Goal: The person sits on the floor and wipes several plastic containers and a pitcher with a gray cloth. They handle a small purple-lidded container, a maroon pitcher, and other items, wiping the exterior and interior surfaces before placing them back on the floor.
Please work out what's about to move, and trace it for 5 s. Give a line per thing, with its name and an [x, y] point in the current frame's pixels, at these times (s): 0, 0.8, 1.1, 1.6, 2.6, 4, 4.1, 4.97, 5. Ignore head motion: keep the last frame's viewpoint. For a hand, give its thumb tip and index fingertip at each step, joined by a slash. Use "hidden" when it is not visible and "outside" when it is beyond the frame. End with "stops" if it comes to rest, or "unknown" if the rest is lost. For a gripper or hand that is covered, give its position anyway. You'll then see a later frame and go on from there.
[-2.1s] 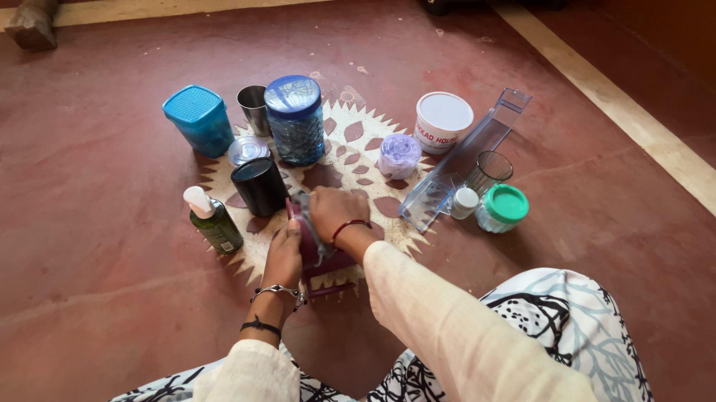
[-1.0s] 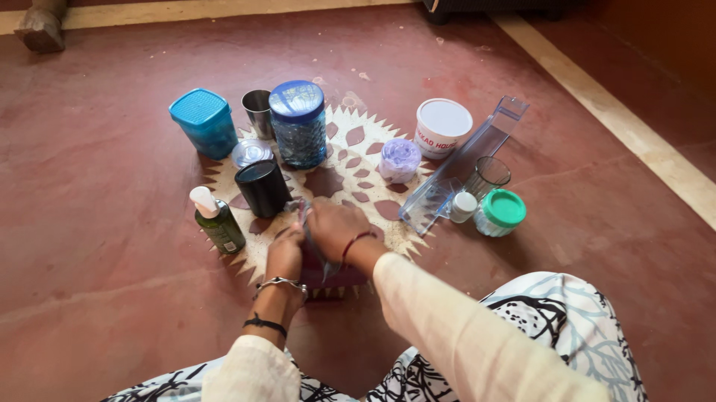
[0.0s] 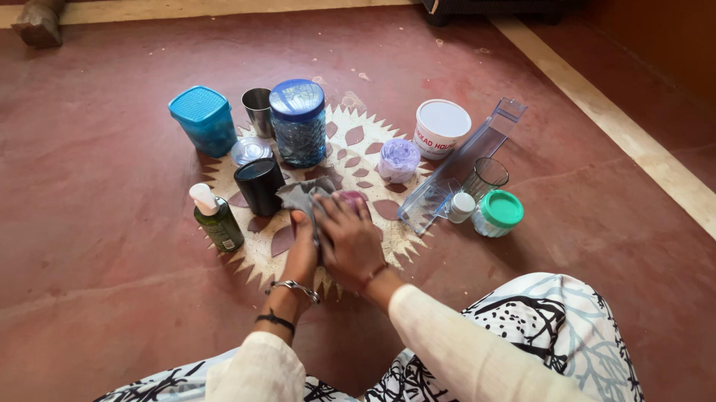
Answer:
maroon plastic pitcher: [339, 229] [333, 231] [337, 230] [332, 232] [338, 235] [352, 246] stops
gray cloth: [308, 202] [308, 207] [315, 213] [343, 223] [358, 216] [348, 220] [352, 212] [344, 248] [345, 244]
left hand: [299, 216]/[315, 211] [304, 224]/[319, 226] [302, 228]/[317, 218] [303, 229]/[315, 219] [305, 222]/[299, 224] [306, 221]/[323, 174] [314, 236]/[339, 183] [332, 203]/[327, 189] [333, 205]/[328, 189]
right hand: [319, 233]/[313, 208] [320, 243]/[309, 215] [335, 257]/[320, 224] [342, 198]/[345, 198] [380, 207]/[366, 200] [371, 202]/[373, 161] [373, 197]/[379, 155] [364, 191]/[356, 175] [361, 191]/[354, 175]

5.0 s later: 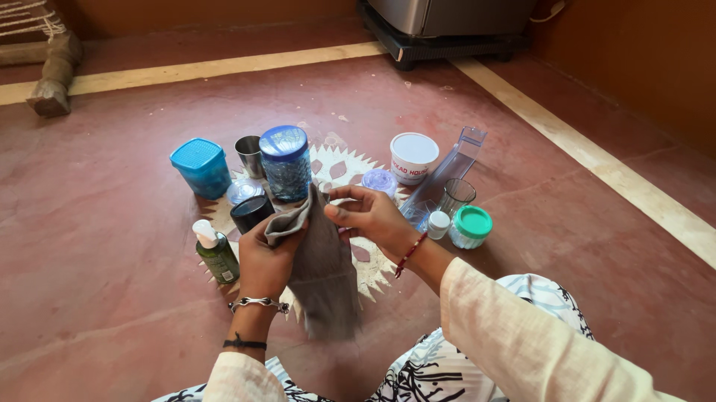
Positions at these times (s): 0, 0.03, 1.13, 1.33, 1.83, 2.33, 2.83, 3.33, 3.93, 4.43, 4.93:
maroon plastic pitcher: [324, 258] [324, 258] [324, 258] [324, 258] [324, 258] [324, 258] [324, 258] [324, 258] [314, 248] [317, 244] [313, 242]
gray cloth: [320, 262] [320, 260] [308, 262] [308, 260] [335, 243] [332, 241] [319, 260] [318, 253] [325, 257] [318, 244] [318, 232]
left hand: [307, 224]/[302, 213] [307, 226]/[302, 214] [306, 239]/[303, 224] [307, 239]/[304, 215] [302, 237]/[295, 226] [327, 252]/[302, 206] [315, 252]/[308, 202] [309, 231]/[304, 229] [291, 253]/[285, 244] [294, 249]/[296, 231] [296, 251]/[297, 233]
right hand: [332, 211]/[327, 200] [330, 212]/[325, 200] [321, 242]/[325, 228] [321, 244]/[323, 230] [336, 212]/[339, 201] [336, 188]/[331, 176] [343, 222]/[339, 208] [331, 237]/[337, 223] [340, 252]/[332, 224] [303, 278]/[297, 237] [298, 239]/[296, 215]

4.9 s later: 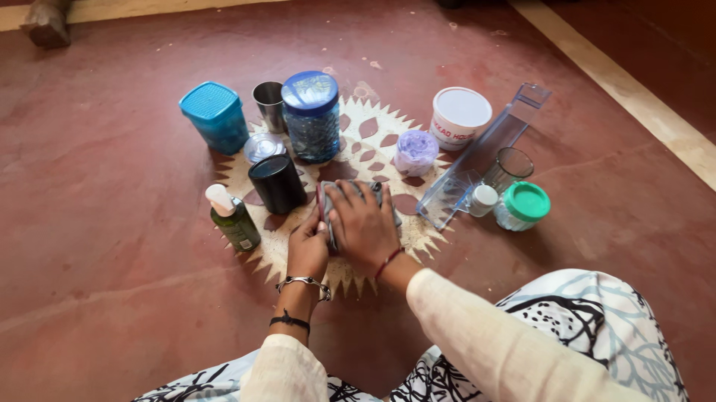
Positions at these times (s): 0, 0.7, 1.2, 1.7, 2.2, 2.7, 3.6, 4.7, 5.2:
maroon plastic pitcher: [348, 219] [355, 221] [359, 231] [358, 236] [360, 239] [362, 233] [355, 221] [347, 215] [355, 215]
gray cloth: [356, 209] [362, 213] [361, 234] [357, 217] [359, 234] [351, 219] [348, 212] [343, 220] [346, 200]
left hand: [326, 225]/[327, 203] [327, 231]/[331, 209] [327, 237]/[329, 212] [327, 236]/[330, 216] [321, 229]/[331, 222] [320, 232]/[334, 230] [320, 211]/[333, 204] [316, 218]/[330, 207] [328, 226]/[338, 210]
right hand: [333, 215]/[331, 186] [335, 227]/[328, 188] [344, 258]/[329, 219] [331, 229]/[328, 189] [345, 272]/[330, 218] [343, 230]/[340, 197] [342, 217]/[334, 185] [339, 234]/[327, 201] [336, 207]/[337, 180]

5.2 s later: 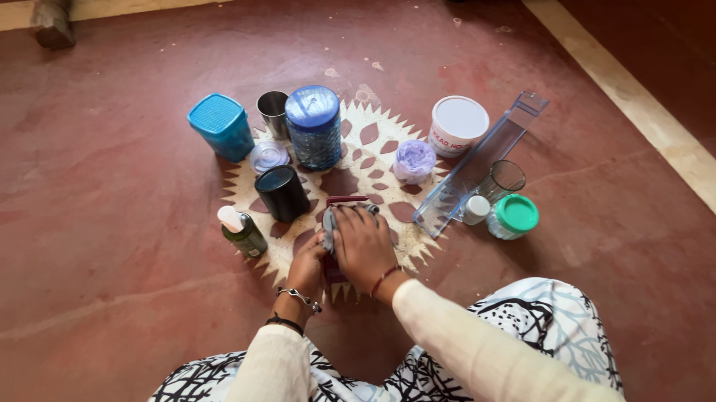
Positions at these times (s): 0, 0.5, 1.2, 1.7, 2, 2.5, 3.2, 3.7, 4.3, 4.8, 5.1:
maroon plastic pitcher: [352, 241] [356, 242] [349, 239] [343, 242] [341, 240] [342, 240] [321, 242] [327, 245] [330, 244] [329, 245] [324, 244]
gray cloth: [345, 226] [362, 242] [368, 258] [374, 236] [344, 241] [377, 224] [391, 228] [362, 241] [374, 248] [371, 248] [369, 244]
left hand: [329, 242]/[338, 226] [334, 237]/[347, 227] [332, 230]/[349, 227] [332, 232]/[352, 228] [337, 236]/[349, 230] [330, 228]/[347, 224] [339, 228]/[347, 231] [348, 245]/[352, 222] [350, 248]/[347, 219] [340, 250]/[346, 217] [333, 243]/[335, 212]
right hand: [336, 233]/[336, 206] [365, 244]/[370, 217] [383, 261]/[369, 238] [374, 241]/[371, 227] [354, 257]/[343, 239] [390, 233]/[377, 217] [392, 230]/[386, 217] [357, 222]/[344, 213] [353, 229]/[359, 224] [360, 217]/[367, 213] [360, 211]/[358, 219]

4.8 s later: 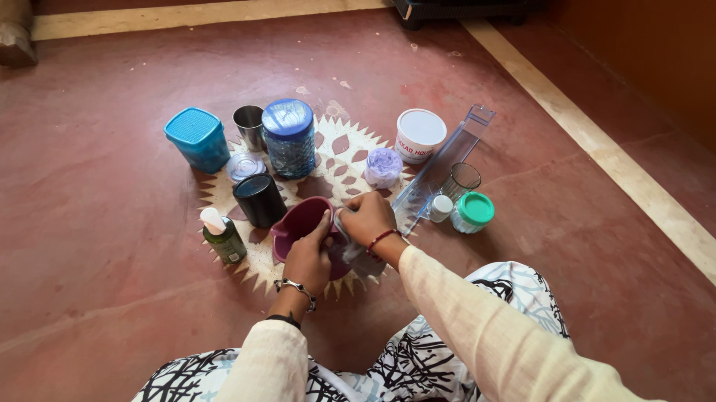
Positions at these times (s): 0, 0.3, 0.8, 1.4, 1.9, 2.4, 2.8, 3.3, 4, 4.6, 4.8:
maroon plastic pitcher: [313, 237] [309, 236] [308, 237] [309, 238] [330, 241] [330, 241] [327, 239] [327, 242] [326, 240] [334, 242] [331, 246]
gray cloth: [352, 239] [351, 236] [350, 242] [365, 253] [363, 252] [319, 214] [319, 224] [313, 217] [330, 228] [334, 210] [328, 222]
left hand: [325, 241]/[329, 211] [317, 235]/[319, 206] [317, 233]/[315, 207] [315, 238]/[310, 214] [302, 227]/[306, 229] [302, 232]/[309, 224] [299, 231]/[305, 217] [299, 226]/[300, 212] [301, 237]/[302, 214] [304, 242]/[306, 217] [305, 238]/[308, 221]
right hand: [342, 210]/[348, 207] [341, 205]/[339, 213] [336, 221]/[334, 220] [360, 239]/[350, 227] [353, 233]/[344, 228] [329, 234]/[308, 210] [338, 255]/[314, 245] [324, 235]/[307, 217] [346, 266]/[312, 245] [326, 221]/[328, 197] [324, 246]/[326, 208]

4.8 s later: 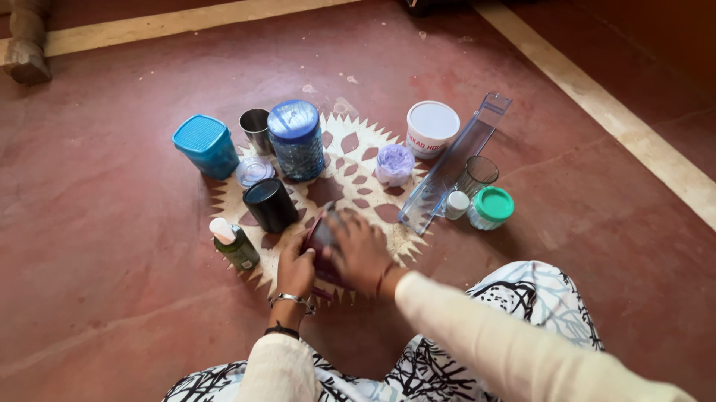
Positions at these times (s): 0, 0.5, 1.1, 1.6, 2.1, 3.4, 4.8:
gray cloth: [331, 229] [320, 239] [319, 227] [316, 228] [334, 212] [326, 220] [330, 229]
left hand: [310, 246]/[312, 227] [298, 231]/[310, 225] [290, 225]/[307, 226] [292, 227]/[306, 218] [306, 222]/[327, 226] [289, 221]/[320, 236] [298, 229]/[317, 221]
right hand: [328, 254]/[328, 215] [326, 263]/[314, 233] [336, 267]/[311, 216] [315, 240]/[308, 209] [337, 209]/[340, 215] [332, 225]/[318, 212] [333, 279]/[313, 208]

